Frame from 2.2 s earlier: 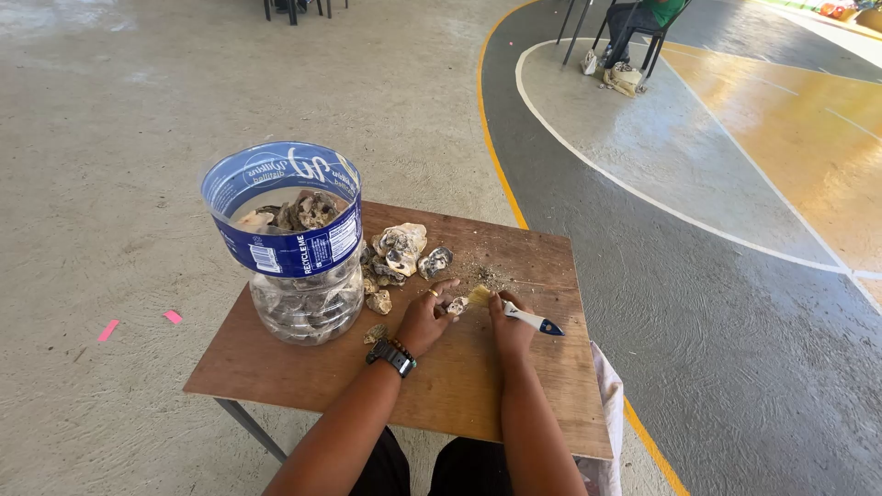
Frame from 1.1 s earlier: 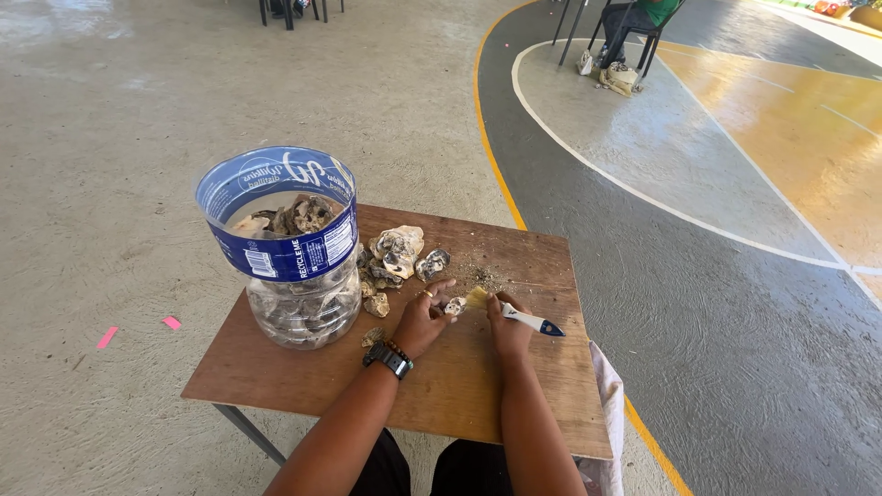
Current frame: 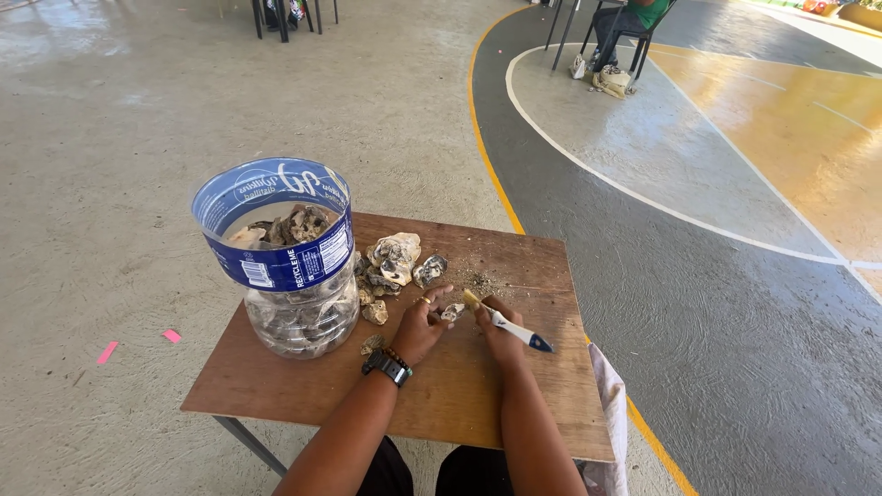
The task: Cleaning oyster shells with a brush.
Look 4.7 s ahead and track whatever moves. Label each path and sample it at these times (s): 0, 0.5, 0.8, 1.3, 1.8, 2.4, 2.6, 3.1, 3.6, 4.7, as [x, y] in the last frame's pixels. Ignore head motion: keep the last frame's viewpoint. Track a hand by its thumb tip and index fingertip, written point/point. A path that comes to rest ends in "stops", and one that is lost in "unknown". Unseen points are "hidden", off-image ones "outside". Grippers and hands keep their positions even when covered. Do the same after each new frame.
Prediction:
white paintbrush with blue tip: [507, 324] [490, 331] [512, 319] [512, 318] [510, 319] [515, 316] [500, 325] [496, 326] stops
right hand: [477, 304]/[478, 309] [457, 319]/[459, 318] [488, 298]/[490, 299] [489, 296]/[491, 300] [489, 298]/[491, 300] [492, 295]/[493, 298] [479, 303]/[483, 306] [471, 307]/[471, 308] [473, 307]/[474, 314] [463, 316]/[464, 316]

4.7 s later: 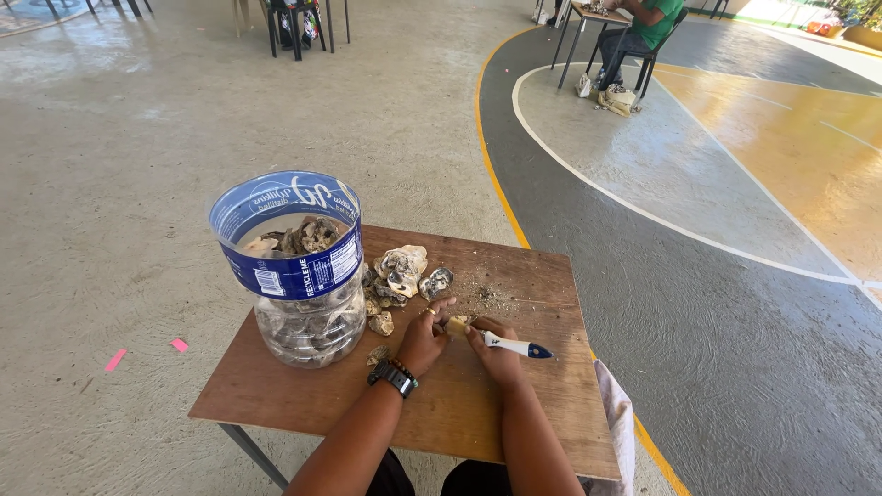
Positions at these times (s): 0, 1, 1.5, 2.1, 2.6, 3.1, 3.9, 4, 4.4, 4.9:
white paintbrush with blue tip: [499, 340] [503, 340] [501, 340] [502, 338] [496, 340] [499, 339] [514, 329] [512, 333] [514, 326] [509, 332]
right hand: [467, 327]/[468, 326] [470, 326]/[469, 329] [470, 327]/[469, 326] [471, 323]/[472, 326] [464, 328]/[463, 329] [468, 326]/[470, 327] [492, 309]/[493, 312] [484, 314]/[485, 318] [489, 308]/[490, 311] [481, 314]/[484, 317]

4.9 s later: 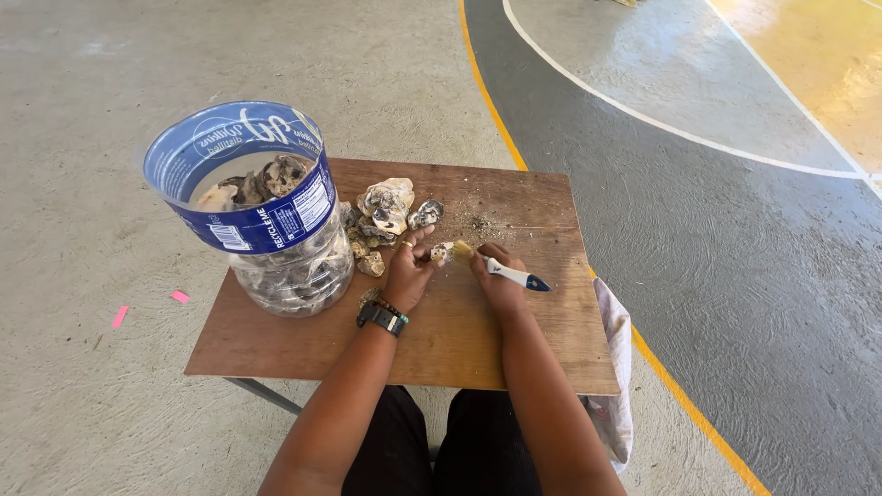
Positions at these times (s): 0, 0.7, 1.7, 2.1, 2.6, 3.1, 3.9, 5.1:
white paintbrush with blue tip: [502, 269] [486, 277] [475, 286] [467, 292] [483, 282] [486, 278] [494, 268] [704, 385]
small whitish oyster shell: [441, 254] [443, 245] [441, 245] [443, 247] [438, 242] [433, 245] [437, 246] [680, 324]
gray and cream oyster shell: [427, 214] [427, 214] [427, 214] [427, 214] [427, 214] [427, 214] [427, 214] [445, 237]
left hand: [447, 261]/[432, 227] [436, 250]/[426, 226] [432, 248]/[423, 225] [437, 250]/[426, 224] [432, 246]/[421, 224] [435, 248]/[423, 223] [433, 250]/[423, 224] [438, 231]/[444, 222]
right hand: [471, 252]/[475, 255] [454, 262]/[458, 258] [448, 268]/[453, 266] [433, 284]/[442, 277] [452, 261]/[459, 260] [455, 260]/[459, 260] [470, 251]/[471, 250] [701, 342]/[694, 341]

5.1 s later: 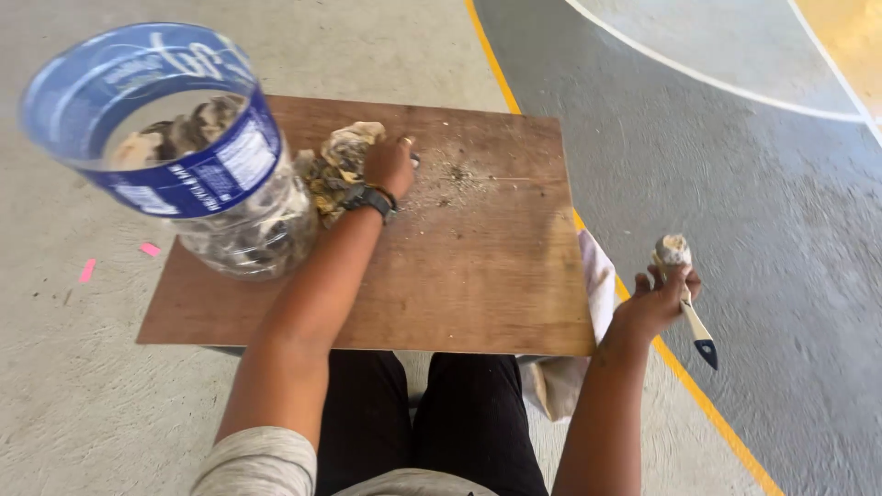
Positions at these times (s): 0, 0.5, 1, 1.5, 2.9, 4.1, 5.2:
white paintbrush with blue tip: [690, 314] [634, 316] [666, 271] [485, 130] [457, 134] [458, 156] [465, 141]
small whitish oyster shell: [673, 251] [607, 295] hidden hidden hidden hidden hidden
gray and cream oyster shell: [413, 158] [367, 119] [396, 134] [403, 144] [397, 155] [396, 165] [394, 140]
left hand: [406, 151]/[412, 140] [372, 114]/[368, 108] [383, 129]/[386, 122] [409, 151]/[391, 122] [382, 143]/[377, 122] [376, 144]/[383, 131] [388, 141]/[390, 133]
right hand: [693, 270]/[685, 269] [622, 295]/[620, 298] [665, 242]/[665, 246] [445, 120]/[448, 119] [417, 128]/[422, 137] [414, 140]/[421, 150] [426, 125]/[430, 137]

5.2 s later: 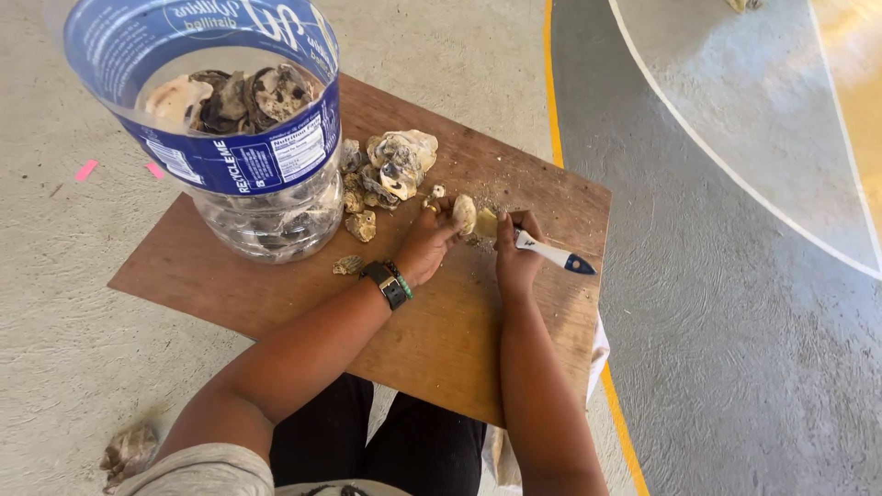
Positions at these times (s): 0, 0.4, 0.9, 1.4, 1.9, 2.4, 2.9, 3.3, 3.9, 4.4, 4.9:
white paintbrush with blue tip: [532, 244] [536, 239] [537, 239] [530, 252] [534, 241] [519, 242] [523, 243] [523, 242] [505, 255] [513, 247] [486, 254]
gray and cream oyster shell: [464, 214] [479, 229] [474, 235] [469, 222] [474, 236] [462, 229] [460, 216] [459, 219] [456, 212] [460, 215] [449, 213]
left hand: [460, 214]/[463, 206] [476, 251]/[475, 235] [477, 256]/[467, 244] [469, 243]/[457, 232] [466, 242]/[463, 236] [446, 220]/[449, 226] [443, 211]/[458, 198] [451, 223]/[464, 206] [457, 224]/[462, 199] [447, 217]/[457, 208] [430, 198]/[448, 226]
right hand: [502, 215]/[501, 226] [498, 221]/[497, 237] [502, 220]/[501, 233] [497, 224]/[499, 237] [497, 217]/[497, 229] [480, 218]/[480, 226] [485, 214]/[488, 222] [488, 212]/[491, 225] [473, 218]/[476, 230] [479, 215]/[477, 226] [465, 220]/[470, 214]

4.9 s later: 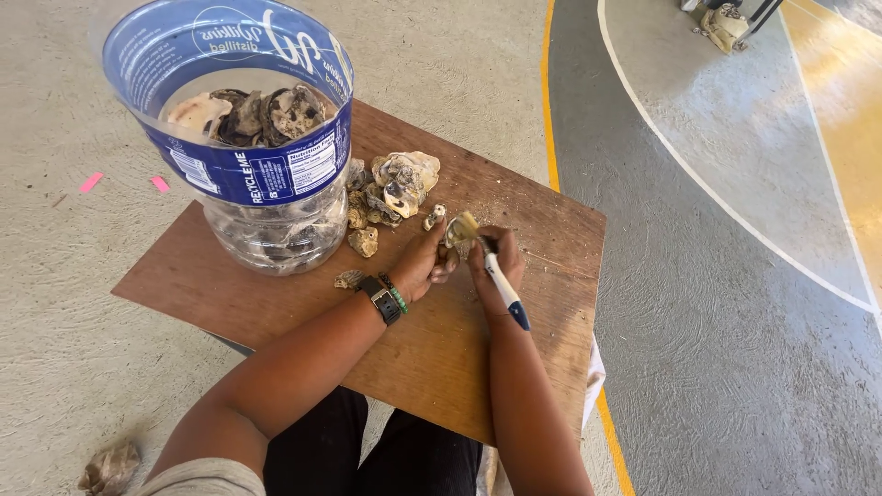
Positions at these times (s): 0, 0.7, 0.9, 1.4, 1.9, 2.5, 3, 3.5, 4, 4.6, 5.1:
white paintbrush with blue tip: [495, 273] [493, 277] [542, 260] [542, 257] [538, 261] [536, 263] [535, 261] [546, 267] [548, 267] [528, 270] [537, 261]
gray and cream oyster shell: [459, 231] [459, 234] [465, 236] [469, 252] [466, 250] [462, 247] [466, 242] [471, 246] [471, 246] [477, 238] [471, 238]
left hand: [441, 217]/[458, 244] [442, 218]/[451, 247] [453, 225]/[467, 243] [471, 270]/[473, 228] [470, 264]/[473, 230] [467, 261]/[469, 233] [469, 259]/[470, 226] [471, 259]/[475, 232] [472, 257]/[476, 230] [467, 243]/[474, 227] [466, 241]/[475, 222]
right hand: [475, 239]/[480, 234] [460, 247]/[465, 252] [519, 231]/[516, 243] [520, 230]/[513, 244] [514, 233]/[509, 248] [518, 238]/[511, 249] [521, 236]/[514, 249] [531, 239]/[522, 252] [532, 238]/[522, 250] [509, 242]/[503, 257] [523, 235]/[513, 247]

